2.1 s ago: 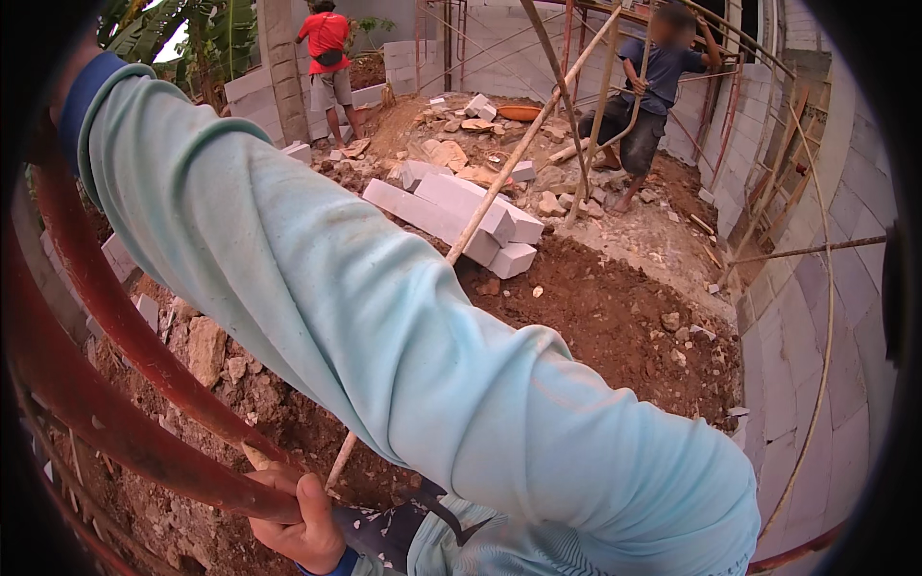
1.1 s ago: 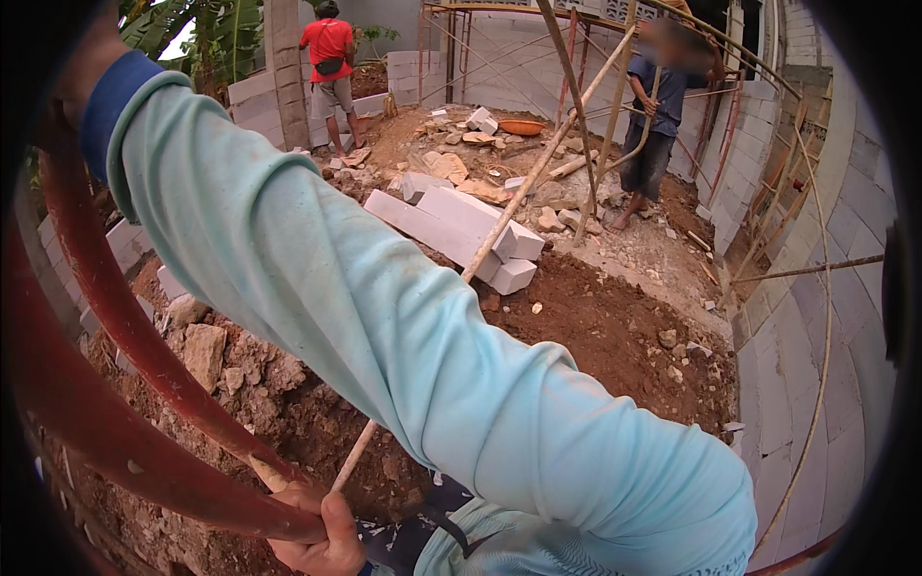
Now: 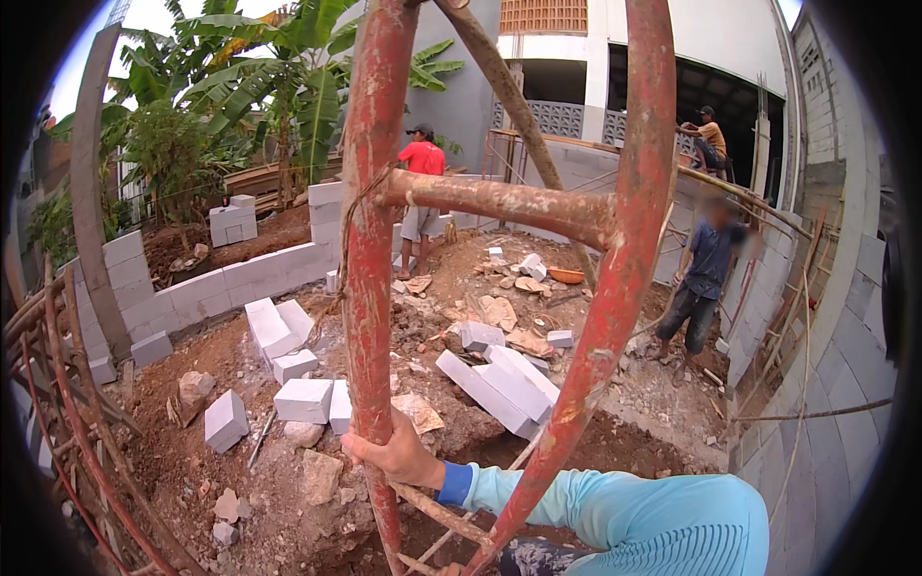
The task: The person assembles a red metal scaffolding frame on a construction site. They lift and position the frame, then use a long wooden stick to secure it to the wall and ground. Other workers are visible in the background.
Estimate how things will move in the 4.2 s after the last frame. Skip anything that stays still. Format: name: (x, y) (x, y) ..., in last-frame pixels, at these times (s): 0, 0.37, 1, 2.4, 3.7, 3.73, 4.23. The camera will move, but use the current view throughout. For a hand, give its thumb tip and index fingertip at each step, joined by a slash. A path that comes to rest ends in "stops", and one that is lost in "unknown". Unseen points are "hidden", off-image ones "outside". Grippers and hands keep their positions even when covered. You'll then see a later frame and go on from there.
red metal scaffolding frame: (490, 199) (567, 264) (451, 221) hidden hidden (864, 429) hidden
left hand: (476, 568)/(468, 563) outside (537, 482)/(515, 503) (449, 463)/(441, 496) (448, 473)/(441, 504) (449, 472)/(442, 504) (455, 467)/(445, 495)
right hand: (346, 439)/(349, 422) (335, 451)/(344, 442) outside unknown

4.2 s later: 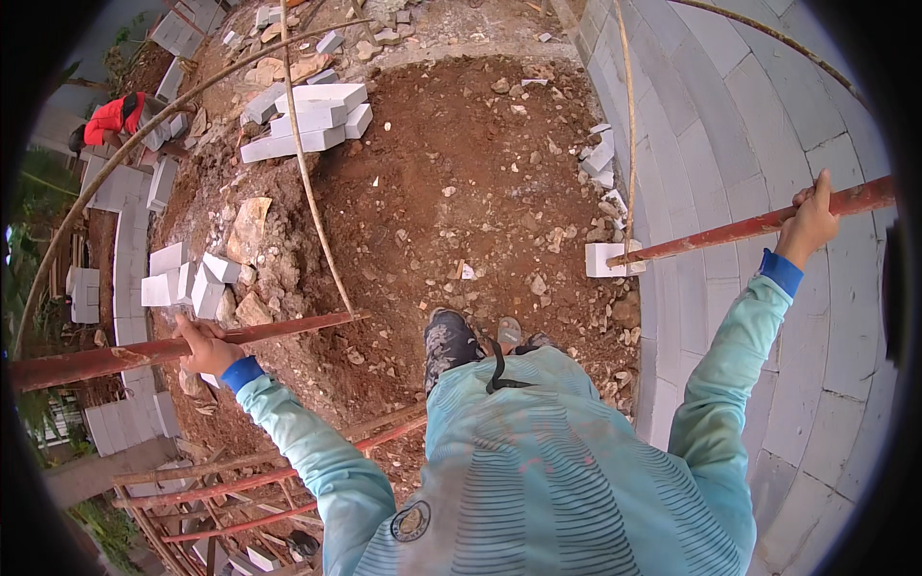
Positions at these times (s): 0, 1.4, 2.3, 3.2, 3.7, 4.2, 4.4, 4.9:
red metal scaffolding frame: (137, 356) (242, 346) (115, 403) (112, 353) (108, 369) stops
left hand: (177, 316)/(190, 325) (165, 316)/(172, 319) (180, 312)/(192, 314) (190, 304)/(203, 310) stops
right hand: (822, 172)/(815, 181) (821, 167)/(816, 178) (814, 161)/(804, 164) (812, 156)/(802, 166) (815, 161)/(806, 174) (814, 160)/(807, 176) (813, 160)/(806, 168) (812, 159)/(805, 169)

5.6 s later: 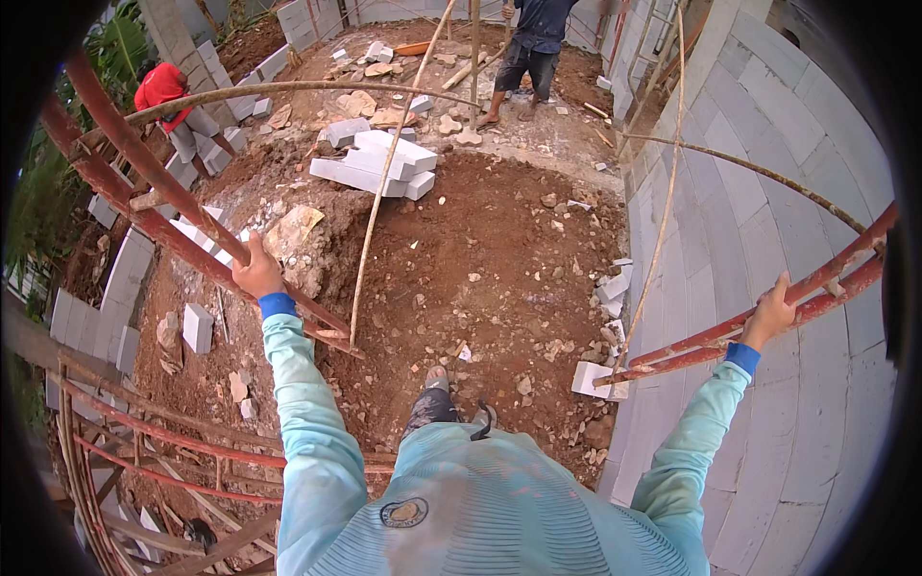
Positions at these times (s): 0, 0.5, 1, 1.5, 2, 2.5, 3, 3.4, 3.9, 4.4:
red metal scaffolding frame: (187, 204) (202, 192) (188, 181) (193, 184) (182, 171) (176, 176) (179, 175) (178, 166) (181, 158) (184, 172)
left hand: (252, 232)/(262, 247) (255, 224)/(264, 239) (262, 226)/(270, 238) (263, 224)/(270, 239) (243, 199)/(250, 211) (246, 201)/(251, 216) (242, 204)/(248, 216) (242, 198)/(249, 208) stops
right hand: (784, 273)/(777, 283) (779, 259)/(773, 265) (780, 261)/(772, 272) (779, 262)/(774, 271) (785, 265)/(775, 278) (787, 266)/(780, 281) (783, 266)/(778, 275) (777, 262)/(771, 271) stops

